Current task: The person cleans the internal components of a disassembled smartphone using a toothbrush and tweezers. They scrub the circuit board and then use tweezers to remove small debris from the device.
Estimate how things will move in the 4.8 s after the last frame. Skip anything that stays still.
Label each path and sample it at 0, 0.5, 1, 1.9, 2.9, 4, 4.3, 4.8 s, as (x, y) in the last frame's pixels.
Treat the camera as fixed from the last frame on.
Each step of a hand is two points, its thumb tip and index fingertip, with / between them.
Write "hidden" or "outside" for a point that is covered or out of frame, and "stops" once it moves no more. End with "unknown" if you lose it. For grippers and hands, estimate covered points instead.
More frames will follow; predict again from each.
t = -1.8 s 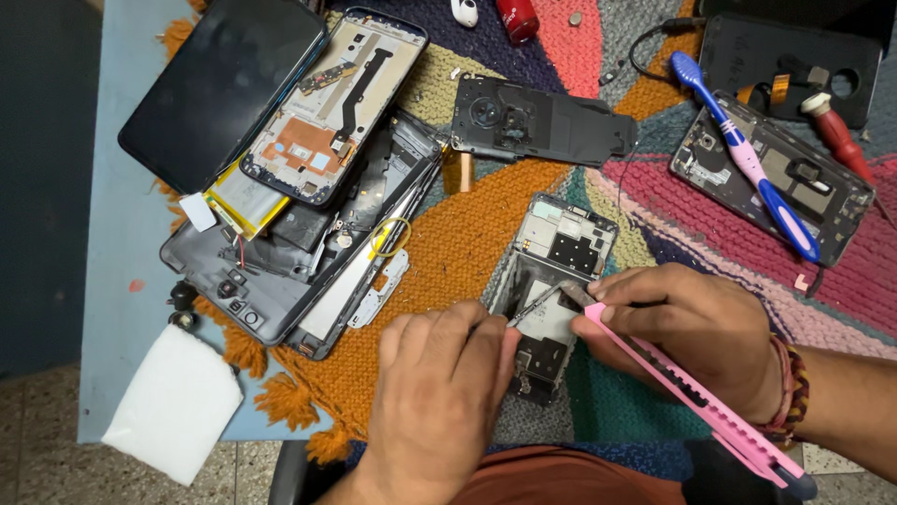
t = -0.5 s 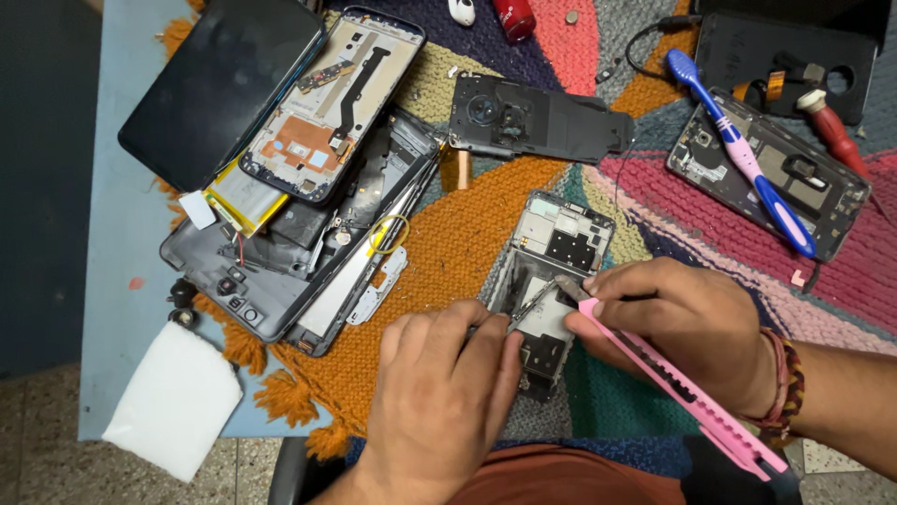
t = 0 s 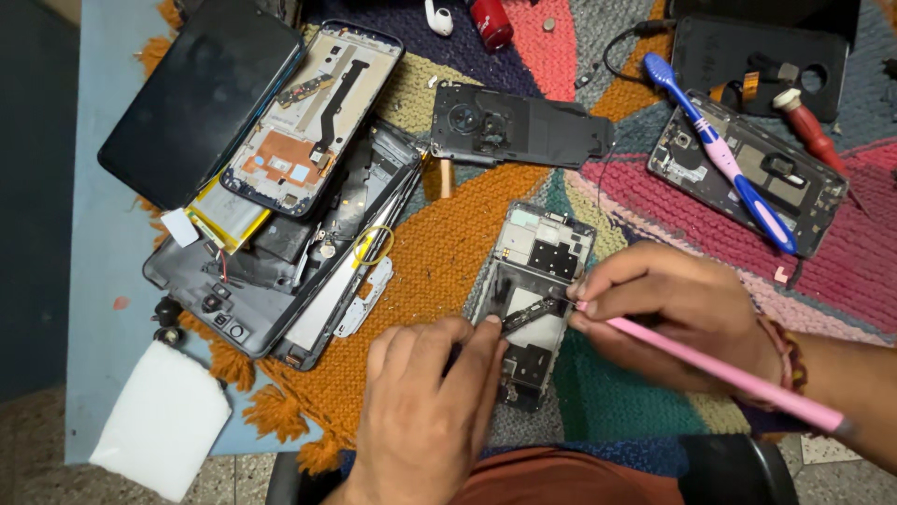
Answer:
pink utility knife: (705, 365) (710, 315) (697, 325) (681, 383) (703, 391) (612, 363) (611, 368) (623, 374)
small circuit board: (533, 313) (534, 316) (530, 316) (531, 316) (538, 322) (535, 339) hidden hidden
left hand: (502, 351)/(496, 319) (500, 356)/(500, 317) (501, 351)/(497, 316) (492, 369)/(506, 323) (494, 375)/(512, 330) (519, 382)/(522, 352) (523, 388)/(525, 358) (519, 402)/(526, 363)
right hand: (579, 333)/(590, 313) (598, 341)/(590, 323) (594, 342)/(580, 327) (579, 359)/(566, 347) (602, 341)/(584, 343) (548, 368)/(532, 324) (551, 373)/(534, 332) (558, 372)/(540, 336)

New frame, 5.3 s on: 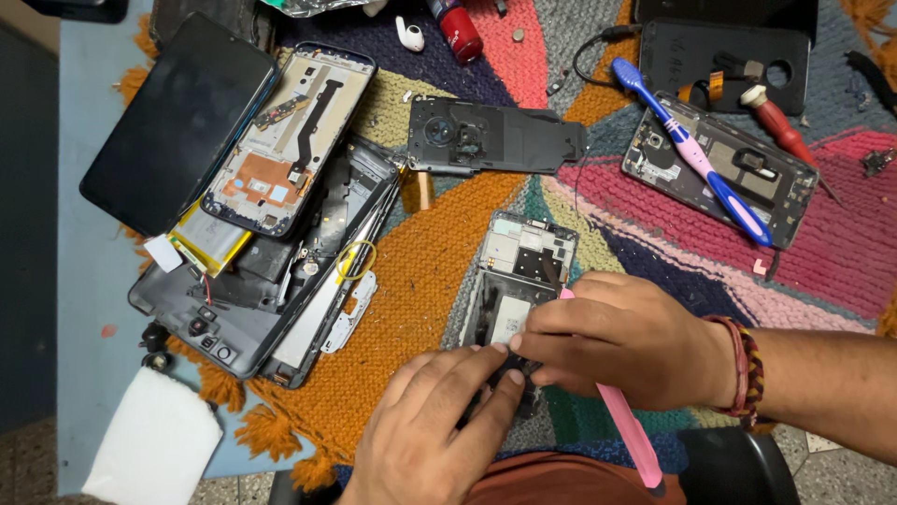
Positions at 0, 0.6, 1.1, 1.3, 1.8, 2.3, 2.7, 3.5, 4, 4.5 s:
pink utility knife: (603, 379) (605, 377) (602, 377) (603, 379) (604, 380) (598, 373) (605, 379) (621, 389) (624, 377) (590, 367)
small circuit board: hidden hidden hidden hidden (532, 360) (523, 368) (521, 366) (512, 337) (503, 308) (501, 313)
small black plastic cover piece: hidden hidden hidden hidden hidden hidden hidden (457, 316) (435, 318) hidden
left hand: (508, 406)/(511, 374) (500, 408)/(509, 370) (521, 400)/(513, 376) (521, 402)/(510, 380) (516, 403)/(507, 383) (510, 397)/(498, 383) (506, 395)/(505, 362) (442, 351)/(433, 321) (457, 364)/(466, 311) (483, 363)/(481, 321)
right hand: (542, 384)/(524, 349) (544, 385)/(524, 357) (554, 380)/(518, 370) (556, 388)/(517, 375) (555, 393)/(518, 382) (541, 386)/(518, 356) (545, 392)/(529, 364) (565, 358)/(541, 346) (560, 331)/(531, 313) (525, 351)/(517, 311)

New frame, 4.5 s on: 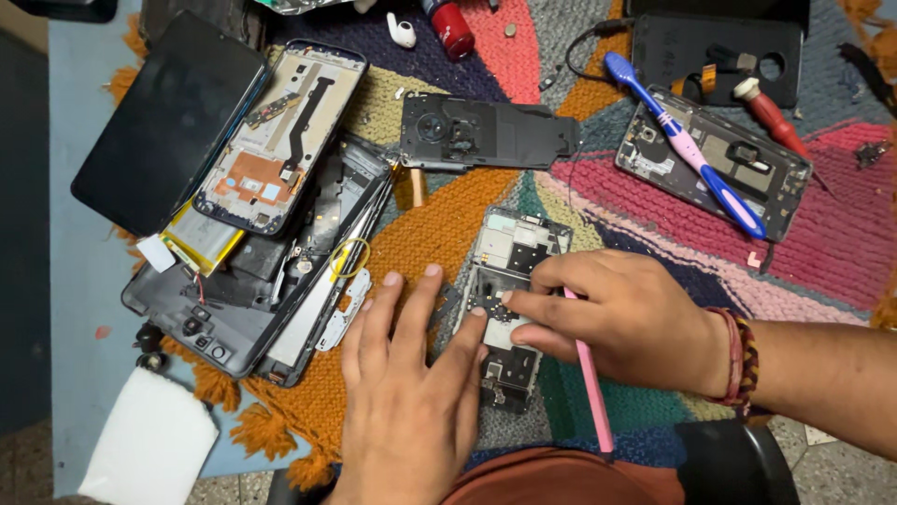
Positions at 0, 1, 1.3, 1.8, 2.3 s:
pink utility knife: (586, 359) (592, 363) (590, 358) (667, 337) (614, 192)
small circuit board: (496, 307) (508, 334) (514, 320) stops
left hand: (479, 357)/(477, 315) (493, 369)/(489, 328) (492, 373)/(496, 332) (495, 369)/(494, 331) (499, 379)/(496, 342)
right hand: (521, 344)/(512, 305) (533, 343)/(530, 322) (529, 336)/(525, 315) (580, 317)/(572, 280) (579, 239)/(580, 182)

